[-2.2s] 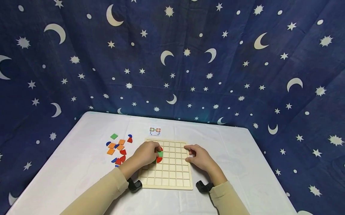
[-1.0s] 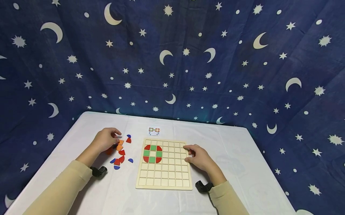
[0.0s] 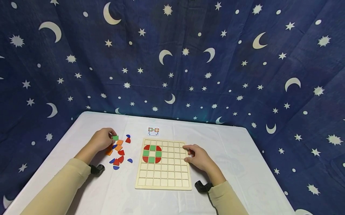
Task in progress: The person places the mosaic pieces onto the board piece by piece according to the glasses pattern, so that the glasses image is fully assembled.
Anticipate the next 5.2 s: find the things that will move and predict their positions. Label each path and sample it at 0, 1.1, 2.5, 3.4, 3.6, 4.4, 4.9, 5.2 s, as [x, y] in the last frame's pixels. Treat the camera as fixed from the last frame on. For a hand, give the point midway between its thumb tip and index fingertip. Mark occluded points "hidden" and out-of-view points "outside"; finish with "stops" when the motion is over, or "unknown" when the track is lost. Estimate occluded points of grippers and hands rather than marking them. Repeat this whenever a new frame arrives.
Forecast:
green square tile: [115, 138] [138, 142] [165, 154] stops
left hand: [114, 140] [138, 143] [166, 156] [164, 155] [159, 153] [123, 144] [119, 144] [119, 144]

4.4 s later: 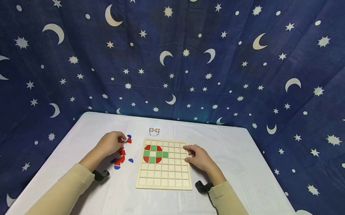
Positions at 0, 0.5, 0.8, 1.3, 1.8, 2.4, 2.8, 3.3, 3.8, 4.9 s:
orange square tile: [121, 142] [121, 142] [122, 142] [130, 144] [151, 149] [170, 155] stops
left hand: [125, 144] [120, 144] [120, 144] [129, 143] [150, 148] [170, 154] [171, 155] [171, 156] [166, 153] [125, 155]

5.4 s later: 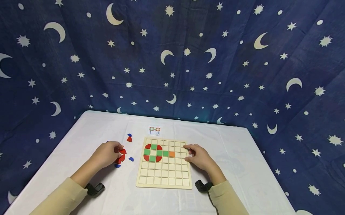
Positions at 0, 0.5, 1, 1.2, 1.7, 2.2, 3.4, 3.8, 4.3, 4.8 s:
red quarter-circle tile: [123, 152] [129, 152] [131, 152] [132, 151] [137, 149] [157, 149] [172, 149] stops
left hand: [122, 154] [130, 155] [131, 155] [133, 155] [139, 152] [159, 151] [172, 150] [171, 149] [151, 145] [129, 147]

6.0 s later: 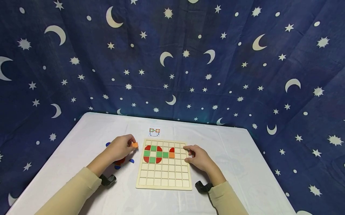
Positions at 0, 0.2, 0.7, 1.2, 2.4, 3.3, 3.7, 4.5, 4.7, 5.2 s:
orange square tile: [135, 145] [143, 146] [165, 148] [176, 150] stops
red quarter-circle tile: [129, 141] [129, 141] [129, 141] [129, 141] [129, 141] [129, 141] [129, 141] [129, 142] [131, 142] [138, 141]
left hand: [136, 147] [144, 147] [165, 150] [177, 151] [177, 152] [142, 142] [131, 143] [129, 144] [131, 144] [138, 143]

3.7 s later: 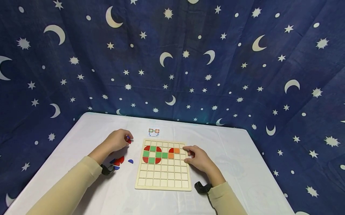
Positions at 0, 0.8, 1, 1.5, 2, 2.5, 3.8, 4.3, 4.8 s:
red quarter-circle tile: [128, 142] [129, 142] [130, 142] [137, 141] [155, 145] [173, 148] [183, 151] stops
left hand: [130, 143] [129, 144] [130, 145] [137, 143] [156, 147] [174, 151] [181, 152] [171, 146] [148, 142]

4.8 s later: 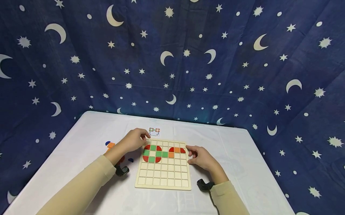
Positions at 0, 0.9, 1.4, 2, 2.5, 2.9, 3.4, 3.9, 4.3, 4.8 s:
red quarter-circle tile: [122, 158] [122, 158] [125, 156] [126, 156] [138, 157] [154, 158] [168, 159] [171, 160] stops
left hand: [149, 141] [123, 160] [124, 158] [128, 159] [141, 159] [156, 161] [170, 162] [174, 164] [172, 163] [169, 160]

